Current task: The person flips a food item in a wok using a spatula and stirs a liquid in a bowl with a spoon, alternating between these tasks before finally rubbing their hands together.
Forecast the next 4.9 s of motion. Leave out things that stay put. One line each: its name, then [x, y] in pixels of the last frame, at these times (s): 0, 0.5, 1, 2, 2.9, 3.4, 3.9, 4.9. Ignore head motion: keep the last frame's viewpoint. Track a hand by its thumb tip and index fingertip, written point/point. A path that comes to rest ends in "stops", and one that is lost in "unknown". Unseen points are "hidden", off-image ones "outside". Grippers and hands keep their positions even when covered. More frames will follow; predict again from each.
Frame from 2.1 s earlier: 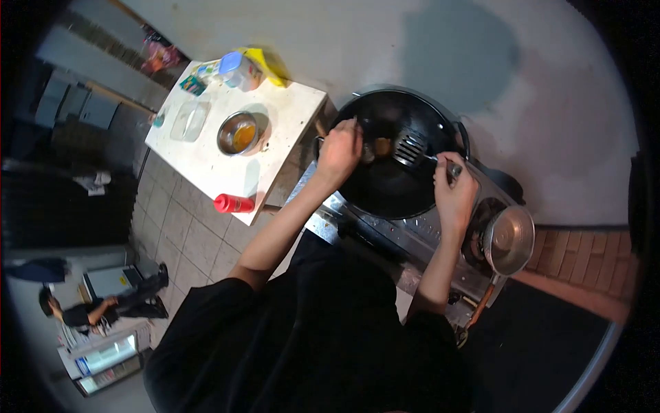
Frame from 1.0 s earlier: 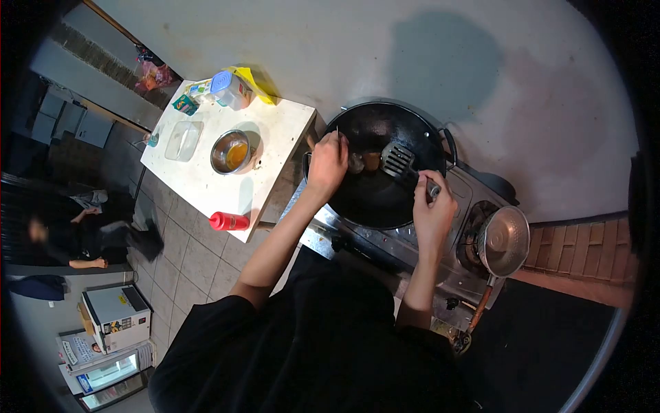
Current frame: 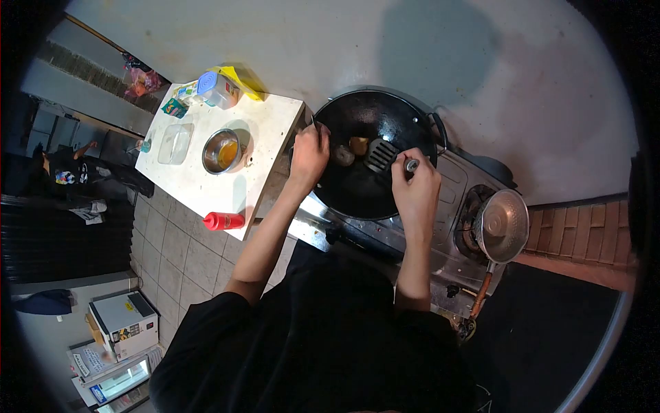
slotted metal spatula: [391, 159] [387, 150] [385, 151] [376, 155] [384, 174] [384, 185] [388, 190] [397, 196]
metal spoon: [340, 154] [335, 147] [334, 133] [327, 155] [334, 167] [330, 176] [343, 178] [350, 179]
golden fried food piece: [359, 146] [354, 133] [356, 138] [345, 145] [355, 165] [351, 173] [355, 171] [360, 177]
left hand: [325, 128]/[324, 134] [319, 123]/[316, 129] [320, 112]/[315, 120] [313, 131]/[311, 137] [317, 143]/[316, 149] [317, 155]/[317, 159] [337, 151]/[333, 154] [349, 159]/[346, 159]
right hand: [403, 157]/[406, 160] [400, 146]/[404, 151] [396, 145]/[400, 148] [380, 170]/[381, 163] [385, 196]/[386, 186] [388, 225]/[386, 214] [387, 227]/[385, 215] [403, 245]/[401, 234]

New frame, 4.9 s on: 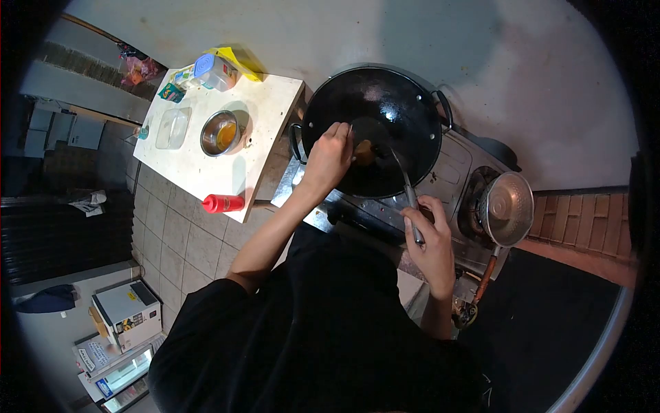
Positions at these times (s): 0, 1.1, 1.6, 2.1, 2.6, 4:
slotted metal spatula: [402, 173] [391, 170] [404, 174] [422, 173] [415, 166] [415, 152]
metal spoon: [353, 156] [360, 143] [364, 140] stops
golden fried food piece: [363, 153] [372, 143] [376, 143] [379, 148] [376, 142] [376, 142]
left hand: [352, 135]/[348, 135] [363, 127]/[360, 122] [368, 125]/[366, 121] [372, 125]/[371, 121] [367, 123]/[365, 121] [365, 112]/[362, 116]
right hand: [408, 224]/[406, 212] [399, 220]/[396, 208] [412, 221]/[410, 209] [424, 220]/[424, 207] [418, 208]/[418, 196] [415, 188]/[415, 178]

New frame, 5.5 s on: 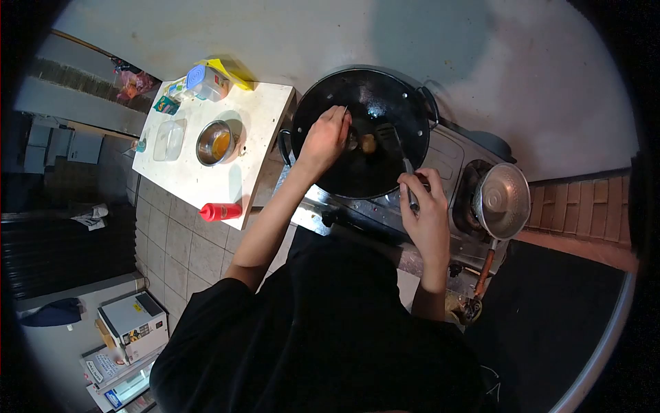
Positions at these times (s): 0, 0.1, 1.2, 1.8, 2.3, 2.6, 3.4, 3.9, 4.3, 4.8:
slotted metal spatula: [402, 154] [403, 154] [389, 149] [386, 148] [384, 148] [383, 147] [383, 149] [384, 148] [383, 142] [398, 134]
metal spoon: [352, 140] [351, 139] [341, 139] [339, 139] [337, 139] [338, 140] [338, 142] [338, 141] [334, 140] [306, 125]
left hand: [350, 115]/[346, 118] [350, 115]/[346, 118] [337, 113]/[334, 116] [335, 114]/[332, 116] [334, 115]/[330, 117] [334, 114]/[331, 117] [334, 114]/[332, 117] [335, 116]/[331, 118] [330, 113]/[326, 114] [294, 109]/[292, 113]
right hand: [404, 190]/[404, 179] [404, 190]/[404, 180] [392, 183]/[391, 172] [390, 184]/[388, 172] [388, 183]/[386, 173] [387, 183]/[385, 172] [387, 182]/[386, 173] [387, 184]/[385, 173] [392, 168]/[392, 159] [413, 123]/[419, 127]

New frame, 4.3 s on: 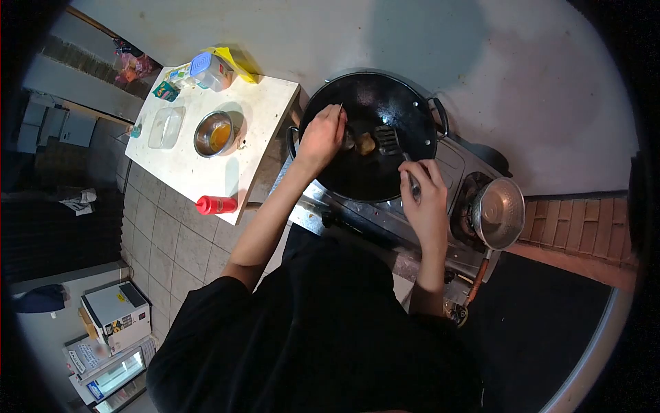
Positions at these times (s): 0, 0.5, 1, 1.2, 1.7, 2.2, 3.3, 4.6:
slotted metal spatula: [399, 149] [414, 142] [412, 149] [399, 152] [412, 131] [401, 146] [398, 128] [401, 133]
metal spoon: [346, 141] [322, 124] [315, 130] [311, 132] [307, 134] [343, 114] [318, 109] [335, 113]
golden fried food piece: [365, 145] [373, 136] [371, 136] [372, 131] [363, 132] [365, 136] [357, 122] [359, 128]
left hand: [345, 115]/[341, 115] [312, 107]/[309, 111] [302, 114]/[301, 118] [299, 116]/[298, 120] [293, 119]/[293, 123] [336, 100]/[333, 101] [304, 97]/[303, 100] [325, 96]/[322, 99]
right hand: [406, 175]/[406, 167] [430, 134]/[435, 138] [416, 130]/[424, 152] [431, 122]/[433, 147] [449, 110]/[446, 126] [413, 122]/[426, 133] [416, 107]/[424, 120] [421, 113]/[429, 124]

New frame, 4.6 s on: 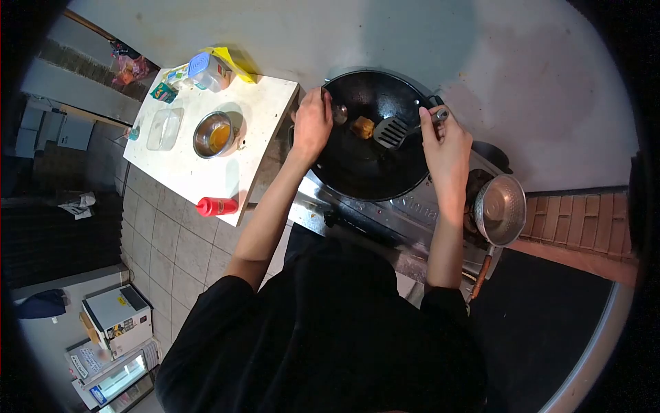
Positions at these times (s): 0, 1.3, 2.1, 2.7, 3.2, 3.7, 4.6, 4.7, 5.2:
slotted metal spatula: [405, 131] [398, 138] [415, 134] [418, 147] [412, 151] [417, 147] [413, 129] [409, 128] [404, 140]
metal spoon: [337, 112] [349, 119] [323, 113] [307, 116] [313, 109] [318, 107] [195, 143] [186, 146] [182, 147]
left hand: [327, 95]/[324, 98] [340, 100]/[338, 103] [309, 101]/[308, 104] [289, 116]/[292, 117] [292, 130]/[298, 125] [306, 137]/[310, 133] [177, 144]/[186, 143] [164, 153]/[174, 153] [161, 151]/[172, 149]
right hand: [425, 111]/[433, 122] [417, 119]/[422, 129] [439, 128]/[443, 134] [448, 169]/[447, 164] [438, 179]/[440, 172] [443, 182]/[444, 173] [455, 154]/[452, 148] [451, 151]/[448, 145] [440, 161]/[442, 162]

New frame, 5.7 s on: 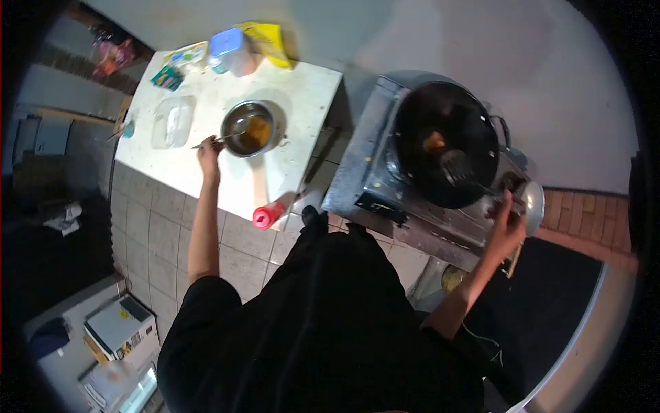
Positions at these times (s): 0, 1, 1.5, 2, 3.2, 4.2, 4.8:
slotted metal spatula: [474, 182] [460, 184] [485, 160] [243, 145] [482, 232] [494, 211] [488, 202]
metal spoon: [229, 136] [239, 140] [244, 145] stops
left hand: [208, 138]/[217, 136] [227, 144]/[226, 145] [186, 173]/[183, 174] [192, 239]/[189, 234] [410, 326]/[411, 312] [423, 311]/[402, 316] [413, 307]/[394, 312]
right hand: [510, 196]/[508, 195] [492, 172]/[496, 180] [510, 213]/[513, 204] [266, 138]/[267, 136] [509, 259]/[502, 253] [517, 245]/[509, 234] [515, 241]/[506, 230]

